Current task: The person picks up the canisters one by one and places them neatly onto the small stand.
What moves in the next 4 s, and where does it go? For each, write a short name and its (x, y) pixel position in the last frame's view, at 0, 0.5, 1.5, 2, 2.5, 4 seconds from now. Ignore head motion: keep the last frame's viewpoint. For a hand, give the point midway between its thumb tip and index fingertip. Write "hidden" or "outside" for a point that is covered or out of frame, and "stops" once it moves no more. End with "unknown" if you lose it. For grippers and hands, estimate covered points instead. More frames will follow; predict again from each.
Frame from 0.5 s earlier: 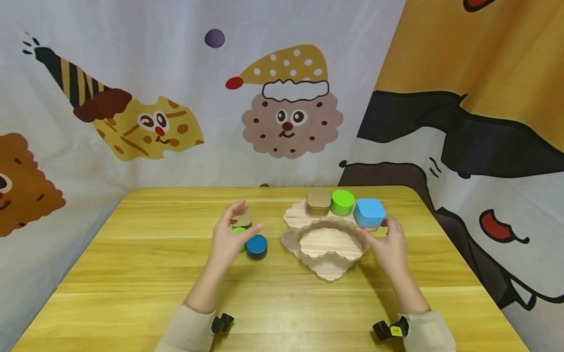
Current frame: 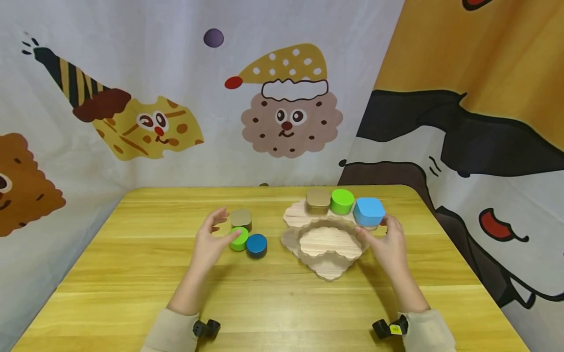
round green canister: (239, 239) (239, 239) (239, 238) (238, 239) (236, 236) (255, 220)
left hand: (234, 220) (235, 231) (239, 238) (238, 238) (237, 235) (256, 219)

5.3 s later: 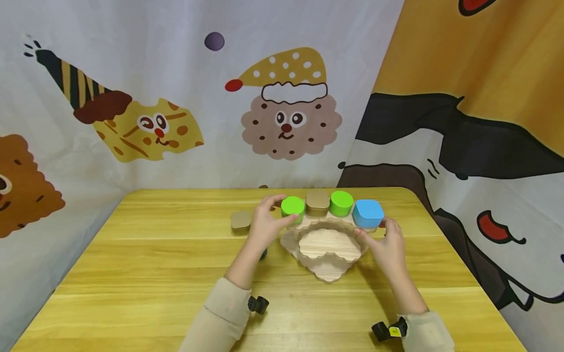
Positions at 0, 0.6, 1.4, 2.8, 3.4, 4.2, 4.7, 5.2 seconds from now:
square gold canister: (241, 222) (241, 222) (241, 222) (241, 222) (240, 222) (239, 219) (242, 211) (246, 204)
left hand: (294, 207) (297, 208) (268, 205) (237, 218) (239, 219) (237, 216) (241, 209) (245, 201)

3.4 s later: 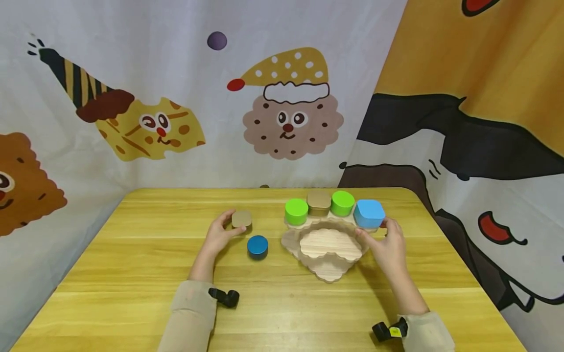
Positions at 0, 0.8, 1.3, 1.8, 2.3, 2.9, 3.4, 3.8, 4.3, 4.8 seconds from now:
square gold canister: (241, 221) (240, 219) (244, 211) (248, 204) (259, 204) (286, 215) (313, 233) (331, 245) (343, 245) (345, 243)
left hand: (240, 219) (239, 216) (242, 208) (247, 200) (258, 202) (287, 213) (314, 230) (333, 243) (345, 241) (346, 239)

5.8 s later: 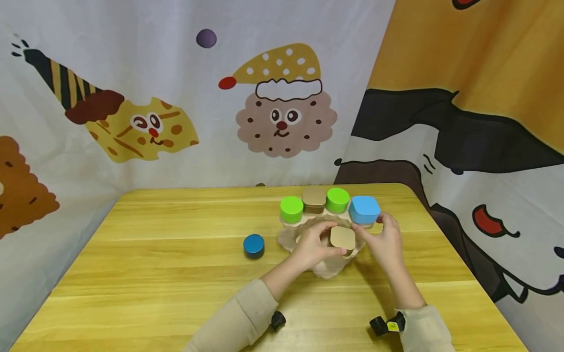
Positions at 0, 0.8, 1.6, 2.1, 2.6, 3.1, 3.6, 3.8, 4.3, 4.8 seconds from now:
left hand: (344, 237) (342, 237) (317, 245) (284, 241) (256, 236) (253, 241) (254, 245) (254, 245) (258, 243) (264, 242)

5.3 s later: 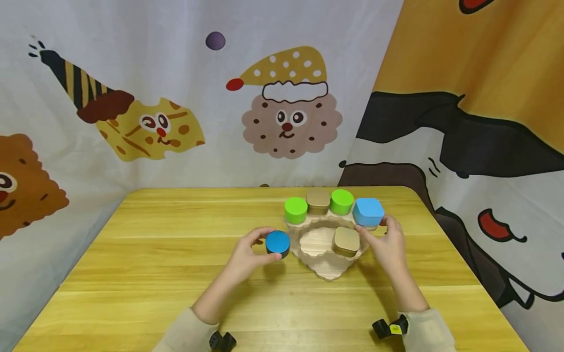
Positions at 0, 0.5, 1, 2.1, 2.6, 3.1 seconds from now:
round dark blue canister: (278, 244) (294, 244) (306, 244) (318, 240) stops
left hand: (279, 244) (296, 244) (309, 243) (320, 239) stops

